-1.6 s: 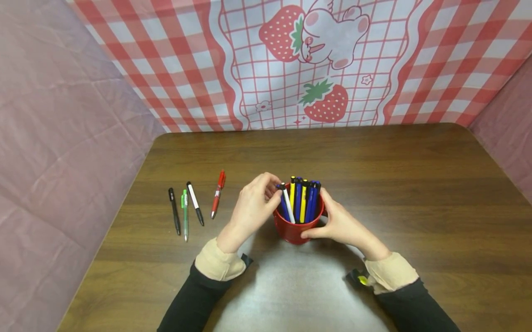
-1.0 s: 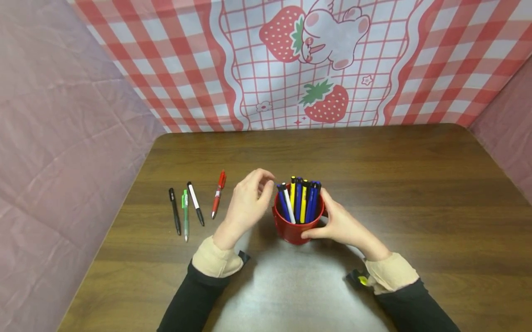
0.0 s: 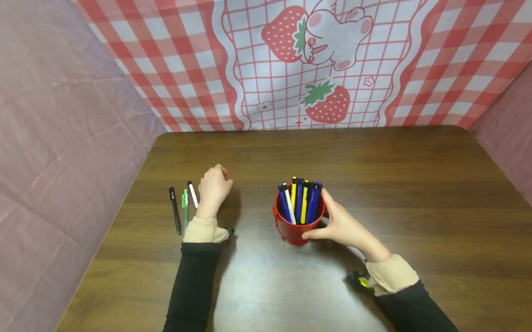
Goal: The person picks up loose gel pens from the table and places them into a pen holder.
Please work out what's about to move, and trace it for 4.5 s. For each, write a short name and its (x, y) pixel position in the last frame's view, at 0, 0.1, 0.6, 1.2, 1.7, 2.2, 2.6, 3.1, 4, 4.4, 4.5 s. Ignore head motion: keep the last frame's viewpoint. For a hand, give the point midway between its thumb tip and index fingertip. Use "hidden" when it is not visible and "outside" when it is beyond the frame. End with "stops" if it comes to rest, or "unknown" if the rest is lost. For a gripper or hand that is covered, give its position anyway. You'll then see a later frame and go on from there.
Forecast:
red gel pen: (219, 194) (219, 194) (219, 194) (222, 181) (223, 176) (226, 168) (231, 167) (238, 163) (259, 169) (269, 177) (272, 180)
left hand: (234, 178) (231, 181) (228, 183) (223, 184) (228, 174) (231, 165) (233, 156) (239, 150) (259, 159) (270, 163) (273, 165)

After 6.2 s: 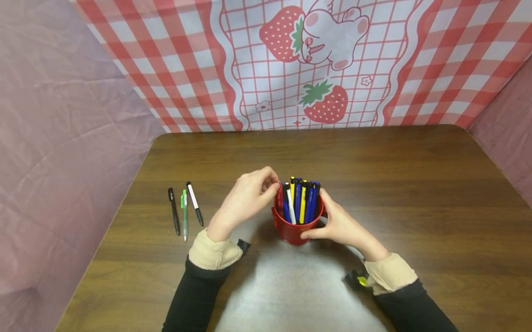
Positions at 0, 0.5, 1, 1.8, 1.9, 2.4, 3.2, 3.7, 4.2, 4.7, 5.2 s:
white pen with black grip: (195, 203) (195, 203) (195, 203) (195, 203) (195, 203) (195, 203) (196, 202) (193, 194) (193, 183) (194, 162) hidden
left hand: (283, 185) (279, 180) (232, 164) (202, 179) (202, 181) (198, 186) (197, 188) (199, 186) (199, 175) (200, 160) (214, 155)

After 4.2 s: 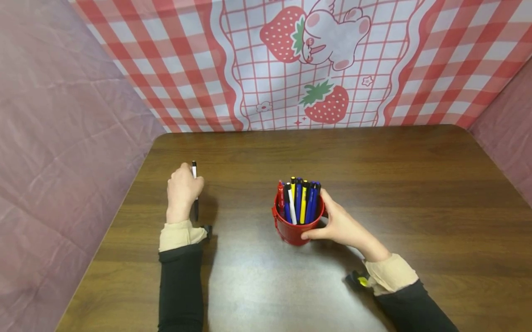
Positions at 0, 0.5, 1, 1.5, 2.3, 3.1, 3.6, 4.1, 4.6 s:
white pen with black grip: (195, 190) (197, 175) (211, 168) (229, 166) (276, 185) (285, 200) (284, 205) stops
left hand: (200, 176) (201, 162) (215, 158) (232, 157) (281, 178) (289, 187) (287, 197) (286, 192) (286, 183)

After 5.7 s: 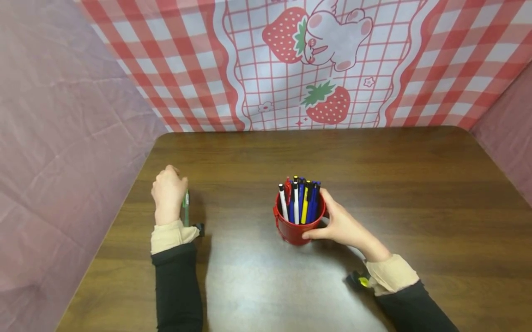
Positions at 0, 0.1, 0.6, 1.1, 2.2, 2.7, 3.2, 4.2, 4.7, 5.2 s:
green gel pen: (186, 212) (186, 212) (186, 212) (188, 212) (195, 180) (222, 169) (268, 186) (288, 203) stops
left hand: (186, 176) (186, 179) (193, 197) (191, 198) (193, 158) (221, 157) (267, 174) (293, 188) (297, 194) (297, 191)

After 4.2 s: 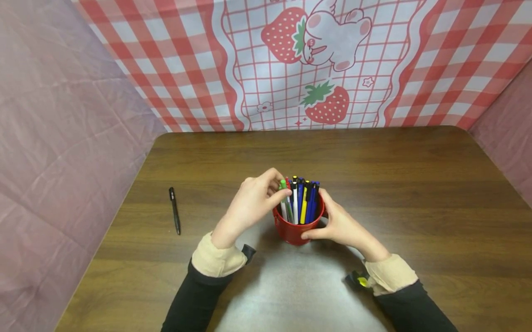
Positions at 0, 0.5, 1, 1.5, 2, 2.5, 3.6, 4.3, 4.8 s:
black gel pen: (175, 210) (175, 210) (175, 210) (175, 210) (175, 210) hidden (175, 188) (172, 183) (214, 169)
left hand: (292, 189) (296, 194) (296, 191) (234, 156) (183, 169) (180, 187) (175, 190) (172, 168) (210, 149)

